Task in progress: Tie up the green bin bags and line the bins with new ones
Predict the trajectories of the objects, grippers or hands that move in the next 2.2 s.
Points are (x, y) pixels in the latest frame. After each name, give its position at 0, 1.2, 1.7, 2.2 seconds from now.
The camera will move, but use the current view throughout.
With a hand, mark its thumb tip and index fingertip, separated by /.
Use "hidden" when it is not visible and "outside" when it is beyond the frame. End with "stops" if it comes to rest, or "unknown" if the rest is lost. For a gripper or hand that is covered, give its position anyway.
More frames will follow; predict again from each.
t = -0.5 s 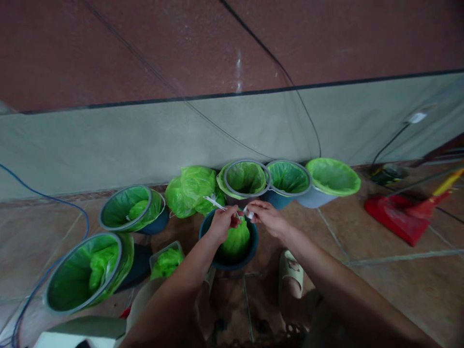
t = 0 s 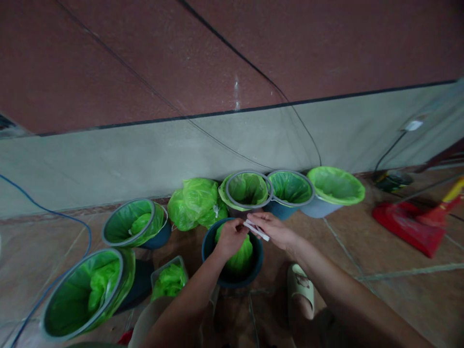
right hand: (249, 216)/(250, 226) (251, 232)/(249, 237) (245, 225)/(246, 231) (247, 227)/(254, 231)

